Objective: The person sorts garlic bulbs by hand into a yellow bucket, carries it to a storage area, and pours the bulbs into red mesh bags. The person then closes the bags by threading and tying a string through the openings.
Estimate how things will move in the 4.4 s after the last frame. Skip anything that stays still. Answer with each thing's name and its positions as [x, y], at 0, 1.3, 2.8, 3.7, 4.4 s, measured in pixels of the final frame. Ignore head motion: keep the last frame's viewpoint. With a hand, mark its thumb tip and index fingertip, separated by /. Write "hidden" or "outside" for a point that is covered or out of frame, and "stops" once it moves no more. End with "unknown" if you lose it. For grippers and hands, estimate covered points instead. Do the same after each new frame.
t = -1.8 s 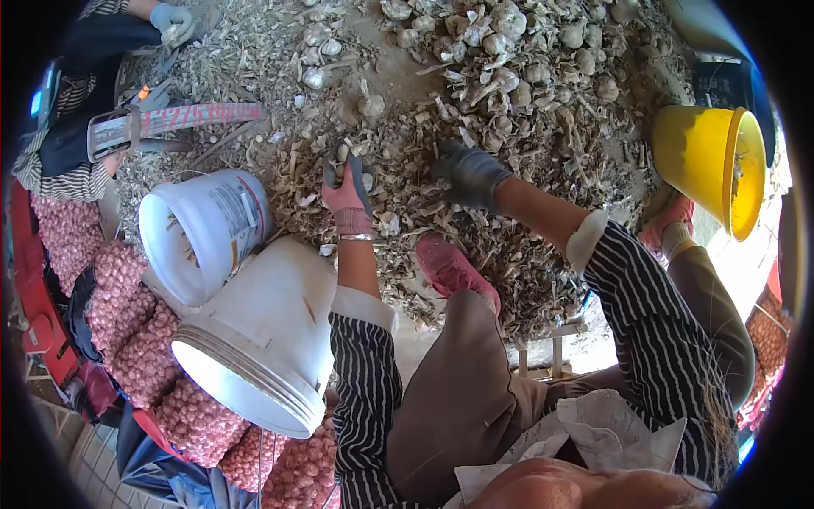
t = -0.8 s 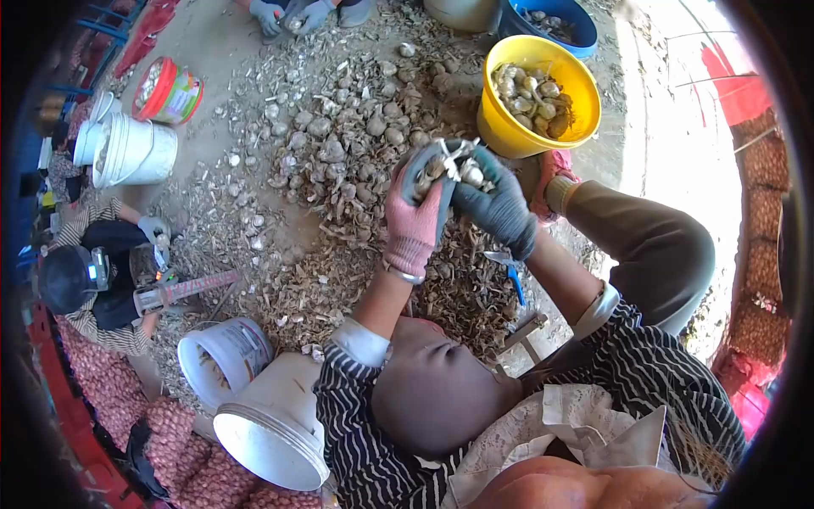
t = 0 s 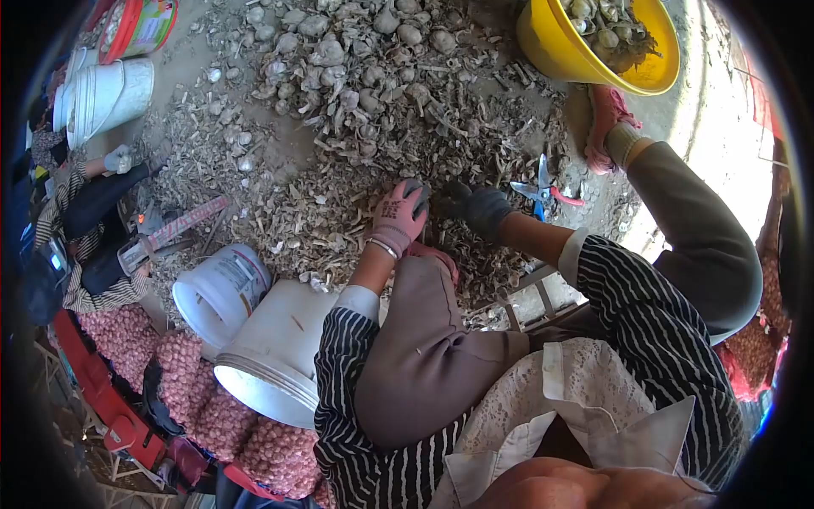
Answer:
handful of garlic bulbs: hidden [357, 160] [318, 156] [327, 155] outside
left hand: [424, 210]/[418, 189] [363, 161]/[350, 151] [320, 156]/[317, 154] [347, 168]/[315, 147] outside
right hand: [463, 214]/[452, 203] [399, 174]/[382, 159] [328, 165]/[333, 141] [324, 157]/[325, 140] [649, 4]/outside

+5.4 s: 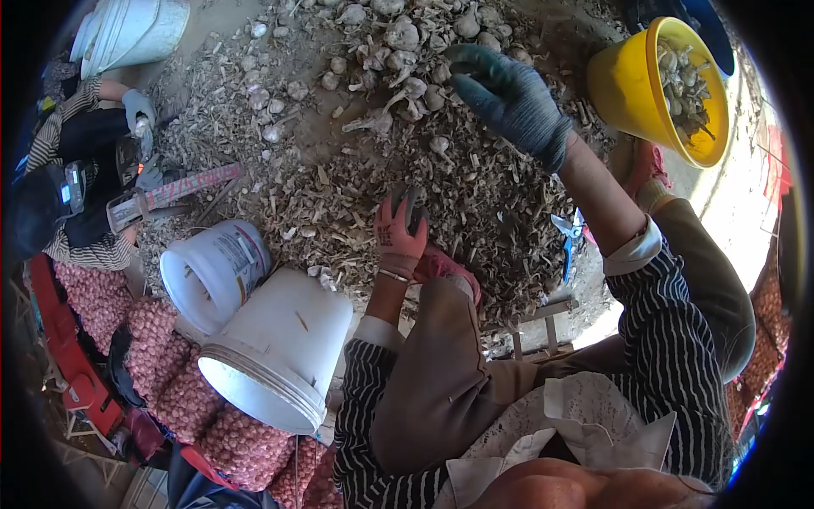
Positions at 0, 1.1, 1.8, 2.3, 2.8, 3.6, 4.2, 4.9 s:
handful of garlic bulbs: hidden [403, 203] [361, 241] [396, 202] [439, 157] [416, 177] [443, 126] [439, 155]
left hand: [416, 213]/[401, 194] [410, 210]/[396, 192] [367, 236]/[363, 228] [445, 213]/[426, 189] [458, 146]/[462, 144] [417, 164]/[423, 152] [443, 133]/[430, 111] [451, 165]/[439, 143]
right hand: [460, 88]/[451, 57] [498, 198]/[497, 182] [458, 221]/[457, 205] [535, 145]/[540, 135] [524, 174]/[519, 165] [532, 89]/[523, 57] [473, 97]/[472, 67] [453, 116]/[447, 103]

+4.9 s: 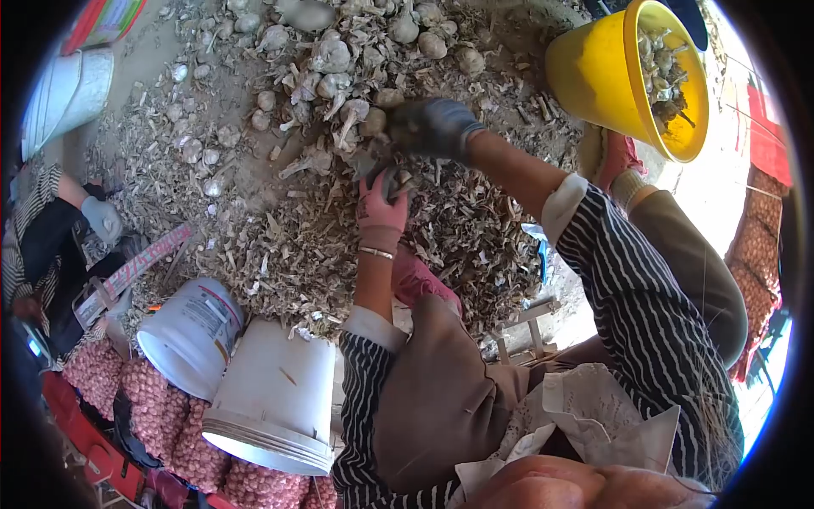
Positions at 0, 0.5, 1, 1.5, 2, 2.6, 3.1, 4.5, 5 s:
handful of garlic bulbs: [392, 182] [394, 153] [730, 72] hidden hidden hidden hidden hidden hidden
handful of garlic bulbs: hidden hidden hidden hidden hidden hidden hidden [282, 124] [716, 58]
left hand: [407, 191]/[389, 169] [396, 154]/[391, 149] [734, 73]/[715, 39] [466, 133]/[446, 97] [295, 156]/[266, 146] [262, 112]/[230, 104] [377, 109]/[354, 85] [312, 123]/[295, 114] [719, 59]/[704, 29]
right hand: [400, 143]/[392, 128] [422, 164]/[434, 155] [725, 107]/[732, 83] [509, 109]/[496, 74] [431, 75]/[427, 54] [415, 60]/[405, 38] [374, 62]/[363, 45] [333, 85]/[329, 62] [712, 79]/[723, 58]

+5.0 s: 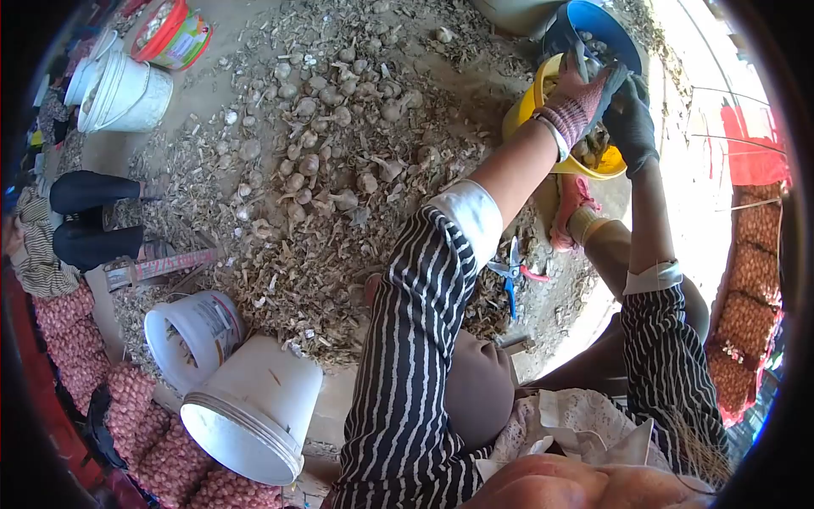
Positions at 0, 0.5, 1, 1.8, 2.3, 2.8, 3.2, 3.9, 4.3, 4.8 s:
handful of white garlic bulbs: hidden hidden hidden [286, 166] [293, 147] [305, 123] [316, 154] [507, 67] hidden hidden
garlic bulb with stem: hidden hidden hidden hidden [304, 107] [331, 129] [408, 115] hidden hidden hidden
left hand: [588, 72]/[578, 55] [392, 197]/[370, 175] [333, 213]/[317, 195] [293, 170]/[277, 163] [301, 153]/[284, 145] [314, 126]/[302, 123] [309, 140]/[309, 140] [513, 66]/[506, 56] [418, 147]/[410, 144] [359, 222]/[361, 216]
right hand: [605, 93]/[613, 72] [438, 128]/[429, 114] [349, 165]/[334, 158] [328, 169]/[318, 151] [324, 124]/[313, 116] [329, 147]/[328, 122] [411, 130]/[407, 107] [643, 166]/[640, 160] [622, 225]/[620, 220] [605, 235]/[609, 222]

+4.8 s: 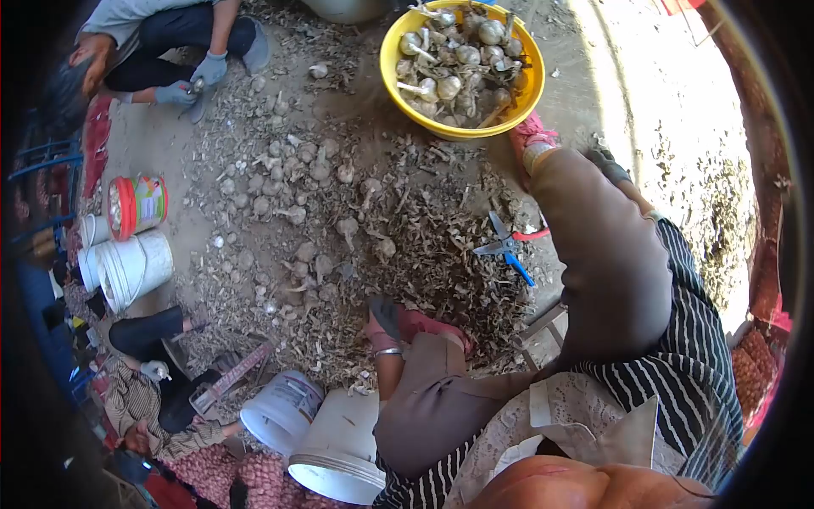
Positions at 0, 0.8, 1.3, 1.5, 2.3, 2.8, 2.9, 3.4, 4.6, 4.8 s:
handful of garlic bulbs: hidden hidden hidden hidden hidden [274, 174] [277, 177] [298, 228] hidden hidden
handful of stemmed garlic bulbs: hidden hidden hidden hidden hidden [305, 143] [321, 163] [349, 174] hidden hidden
left hand: [351, 273]/[352, 265] [353, 239]/[334, 219] [304, 211]/[286, 199] [317, 206]/[302, 194] [261, 170]/[249, 158] [292, 185]/[281, 170] [297, 194]/[285, 175] [282, 214]/[286, 212] [311, 327]/[306, 324] [291, 342]/[286, 339]
right hand: [588, 151]/[585, 134] [299, 179]/[282, 178] [317, 191]/[308, 190] [278, 177]/[270, 172] [284, 161]/[273, 157] [304, 157]/[302, 142] [324, 170]/[315, 157] [353, 184]/[344, 165] [339, 267]/[330, 263] [311, 288]/[304, 286]

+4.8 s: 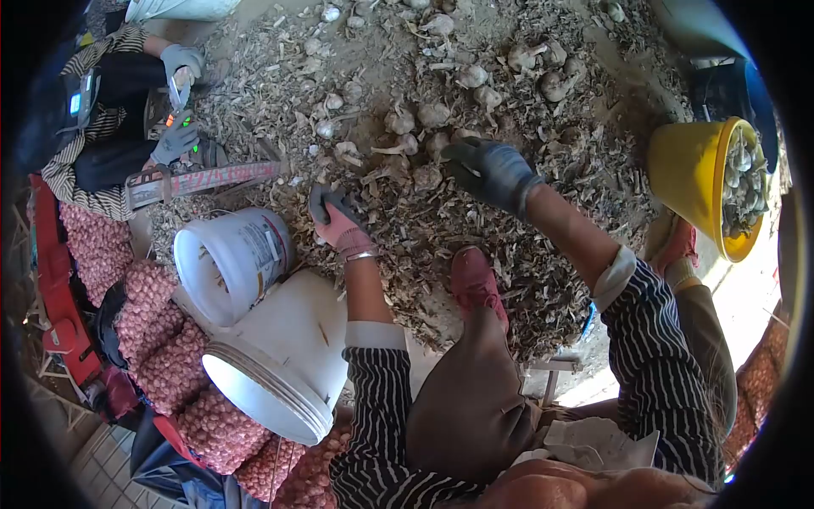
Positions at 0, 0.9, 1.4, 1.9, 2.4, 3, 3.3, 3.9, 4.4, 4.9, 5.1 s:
handful of small garlic bulbs: [326, 129] [330, 104] [346, 133] [770, 190] hidden hidden hidden hidden hidden hidden hidden
garlic bulb with stem: hidden hidden [493, 127] [780, 200] hidden hidden hidden hidden hidden hidden hidden
left hand: [327, 193]/[321, 184] [341, 117]/[320, 93] [348, 121]/[334, 115] [761, 197]/[760, 161] [488, 179]/[481, 166] [479, 212]/[476, 201] [441, 214]/[439, 201] [502, 184]/[500, 147] [364, 52]/[349, 32] outside/[347, 13] outside/[363, 6]
right hand: [459, 168]/[447, 155] [426, 165]/[418, 144] [483, 146]/[484, 121] unknown

